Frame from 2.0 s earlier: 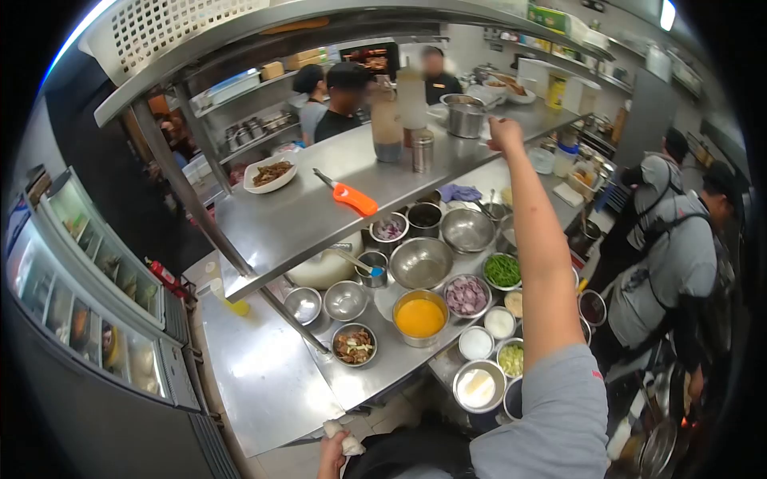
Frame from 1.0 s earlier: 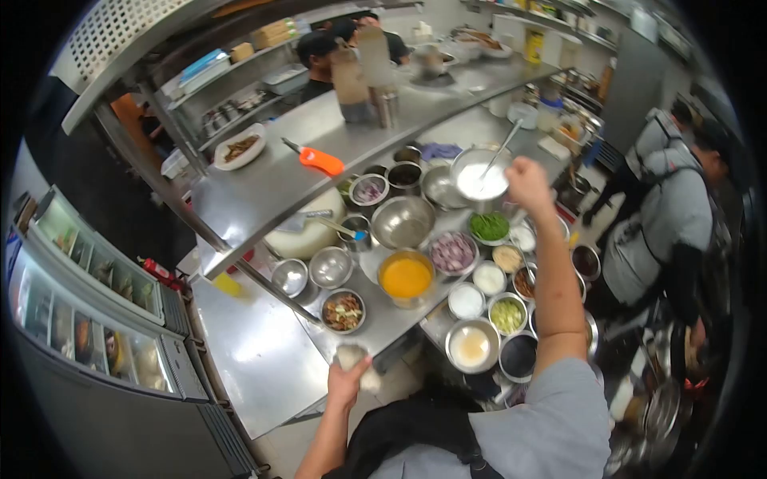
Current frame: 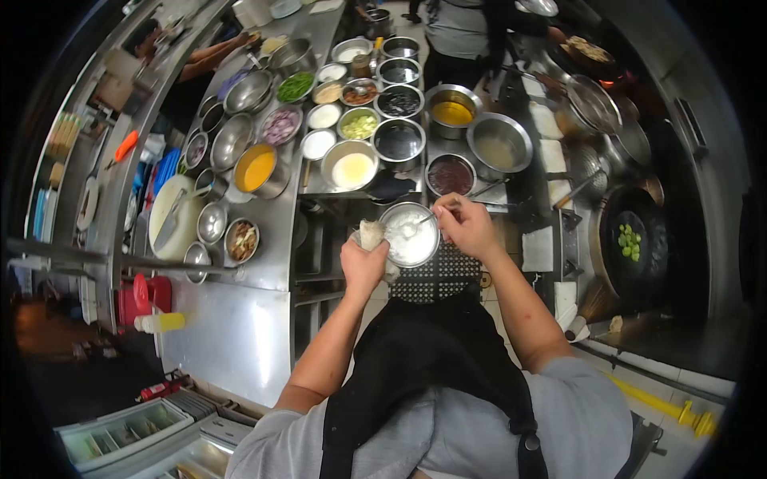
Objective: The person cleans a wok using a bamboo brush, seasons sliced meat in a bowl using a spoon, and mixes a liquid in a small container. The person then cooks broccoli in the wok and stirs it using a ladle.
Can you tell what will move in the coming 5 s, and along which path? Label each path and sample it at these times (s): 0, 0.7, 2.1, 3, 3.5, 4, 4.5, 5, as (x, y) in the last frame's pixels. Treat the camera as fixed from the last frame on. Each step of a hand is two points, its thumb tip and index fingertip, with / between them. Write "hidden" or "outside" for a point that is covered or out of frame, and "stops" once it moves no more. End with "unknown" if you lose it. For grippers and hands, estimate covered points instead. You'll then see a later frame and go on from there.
small steel pot of white powder: (407, 235) (552, 203) (564, 231) (322, 136) (167, 42) stops
small metal spoon: (425, 219) (580, 221) (662, 267) hidden hidden hidden hidden hidden
white cloth: (374, 243) (526, 200) (545, 217) (288, 220) (282, 333) (278, 322) (304, 247) (421, 226)
left hand: (384, 241)/(375, 238) (535, 200)/(525, 193) (554, 227)/(548, 222) (291, 205)/(294, 210) (280, 326)/(279, 325) (276, 314)/(276, 315) (311, 241)/(304, 242) (412, 217)/(416, 210)
right hand: (438, 214)/(436, 214) (588, 227)/(584, 222) (667, 274)/(664, 273) (349, 117)/(359, 121) (176, 24)/(176, 26) (175, 45)/(178, 50) (329, 229)/(332, 247) (433, 222)/(441, 208)

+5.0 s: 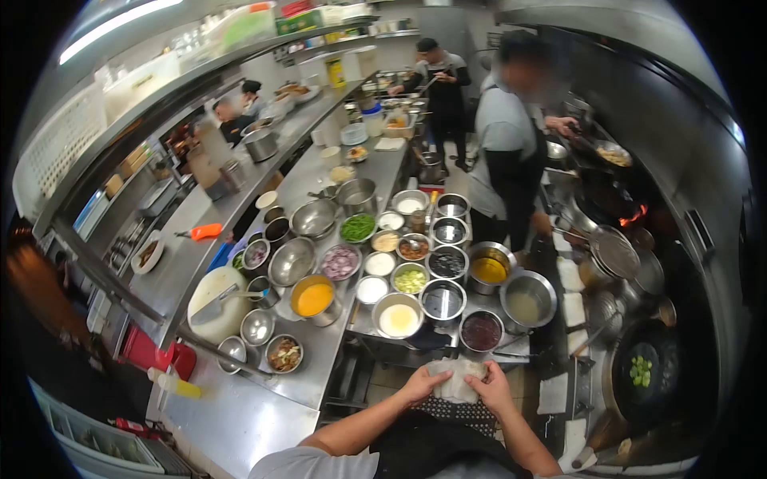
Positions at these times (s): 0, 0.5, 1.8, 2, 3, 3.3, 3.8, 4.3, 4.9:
white cloth: (457, 380) (497, 420) (517, 412) (507, 409) (507, 406) (510, 410) (523, 407) (544, 419) (533, 420)
left hand: (450, 372)/(453, 366) (490, 421)/(495, 412) (499, 396)/(497, 391) (473, 390)/(469, 382) (459, 377)/(448, 383) (470, 388)/(467, 392) (525, 410)/(518, 400) (530, 408)/(536, 403) (528, 409)/(528, 399)
right hand: (467, 378)/(474, 367) (516, 414)/(505, 403) (532, 408)/(524, 402) (534, 410)/(534, 405) (561, 389)/(557, 393) (558, 392)/(557, 400) (536, 406)/(518, 410) (567, 418)/(549, 409) (552, 408)/(539, 408)

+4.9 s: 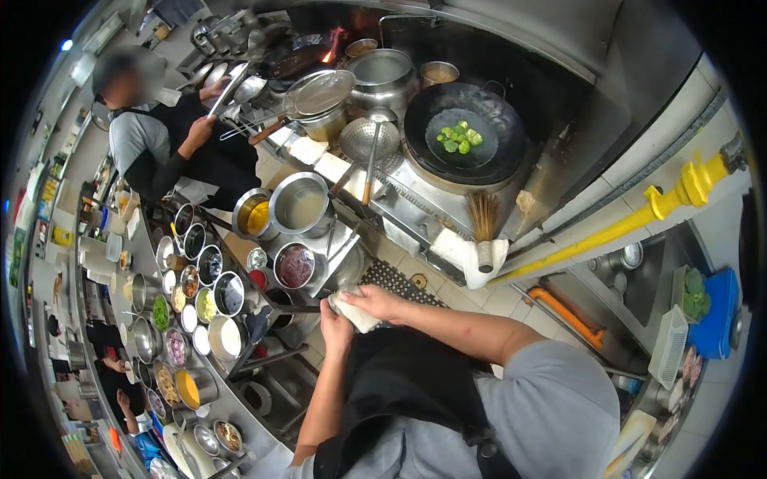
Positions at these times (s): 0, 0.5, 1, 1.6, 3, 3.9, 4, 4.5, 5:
white cloth: (355, 310) (323, 282) (305, 285) (309, 273) (313, 354) stops
left hand: (346, 303)/(338, 295) (318, 264)/(324, 269) (313, 283)/(306, 286) (322, 265)/(316, 264) (325, 350)/(322, 346) (328, 338)/(320, 341) (325, 342)/(315, 346) (329, 336)/(318, 339) (325, 341)/(315, 347)
right hand: (344, 294)/(339, 302) (342, 247)/(339, 258) (385, 266)/(390, 273) (408, 283)/(409, 292) (440, 341)/(441, 347) (432, 327)/(435, 336) stops

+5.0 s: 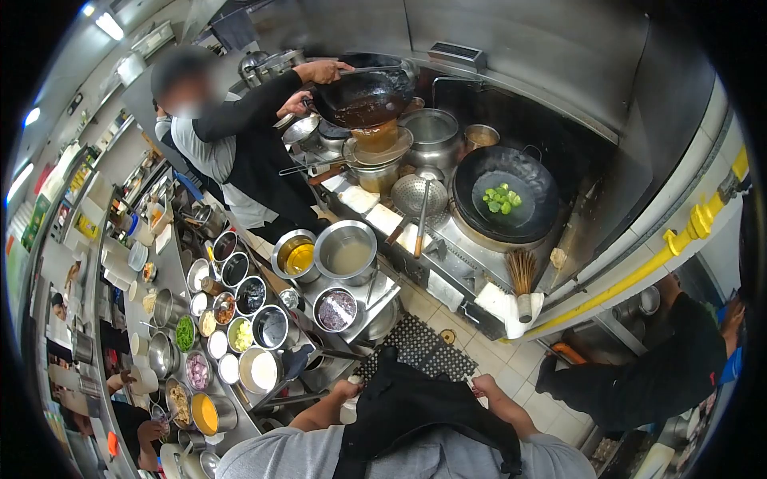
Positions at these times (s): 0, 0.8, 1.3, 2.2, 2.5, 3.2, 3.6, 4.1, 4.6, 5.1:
white cloth: (350, 401) (353, 401) (354, 400) (354, 396) (351, 392) (339, 344) (348, 303) (402, 267) (434, 262) (471, 235)
long steel ladle with wooden handle: (423, 211) (423, 211) (423, 211) (423, 211) (423, 211) (423, 212) (428, 190) (507, 214) (511, 219) (515, 223)
left hand: (364, 385)/(351, 390) (367, 386)/(355, 389) (368, 385)/(355, 388) (370, 383)/(357, 388) (365, 379)/(354, 386) (351, 344)/(341, 341) (355, 301)/(352, 299) (406, 262)/(409, 262) (442, 257)/(444, 260) (472, 214)/(476, 221)
right hand: (471, 380)/(472, 385) (472, 382)/(472, 387) (473, 382)/(472, 387) (472, 381)/(472, 387) (472, 381)/(471, 387) (405, 246)/(409, 253) (416, 196)/(418, 201) (493, 240)/(495, 249) (508, 230)/(501, 238) (517, 226)/(514, 236)

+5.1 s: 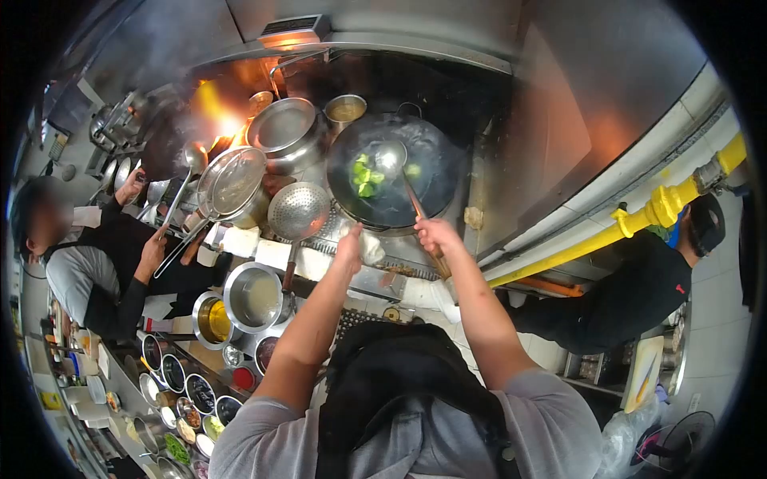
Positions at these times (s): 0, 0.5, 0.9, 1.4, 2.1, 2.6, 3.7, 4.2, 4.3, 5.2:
white cloth: (368, 247) (374, 237) (371, 233) stops
long steel ladle with wooden handle: (413, 204) (445, 211) (414, 236) (413, 239) (386, 242) (405, 205) (399, 201) (398, 206) stops
left hand: (360, 224)/(368, 227) (372, 218)/(376, 222) stops
right hand: (417, 218)/(416, 229) (452, 270)/(456, 273) (410, 292)/(414, 299) (399, 291)/(397, 303) (429, 282)/(392, 283) (398, 175)/(405, 184) (405, 164)/(407, 190) (403, 177)/(406, 200) (403, 177)/(407, 202) (407, 185)/(408, 213)

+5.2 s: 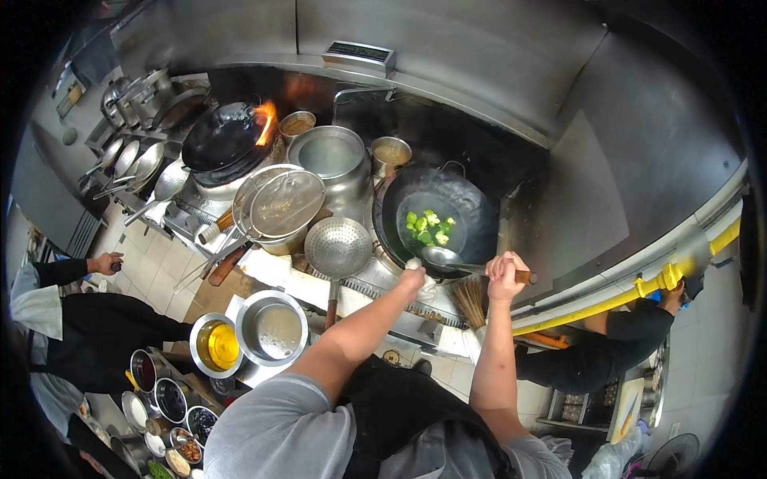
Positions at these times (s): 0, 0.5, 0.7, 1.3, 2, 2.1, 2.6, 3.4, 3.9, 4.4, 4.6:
white cloth: (421, 278) (420, 275) (424, 280) (415, 271) (420, 275) (420, 275) (391, 333) (386, 348) stops
long steel ladle with wooden handle: (475, 268) (473, 268) (474, 267) (474, 268) (447, 280) (447, 280) (453, 266) (446, 271) (479, 248) (455, 258) (450, 255)
left hand: (424, 267)/(422, 273) (425, 268)/(420, 272) (428, 267)/(427, 272) (425, 268)/(421, 276) (423, 269)/(415, 276) (425, 269)/(417, 276) (402, 322)/(401, 323) (398, 343)/(397, 339) (396, 349)/(398, 347) stops
right hand: (510, 251)/(505, 273) (506, 251)/(502, 272) (506, 250)/(503, 271) (506, 252)/(501, 273) (449, 321)/(459, 304) (449, 330)/(458, 308) (453, 301)/(452, 299) (455, 294)/(450, 300) (476, 284)/(488, 276) (460, 293)/(461, 298) (462, 299)/(469, 296)

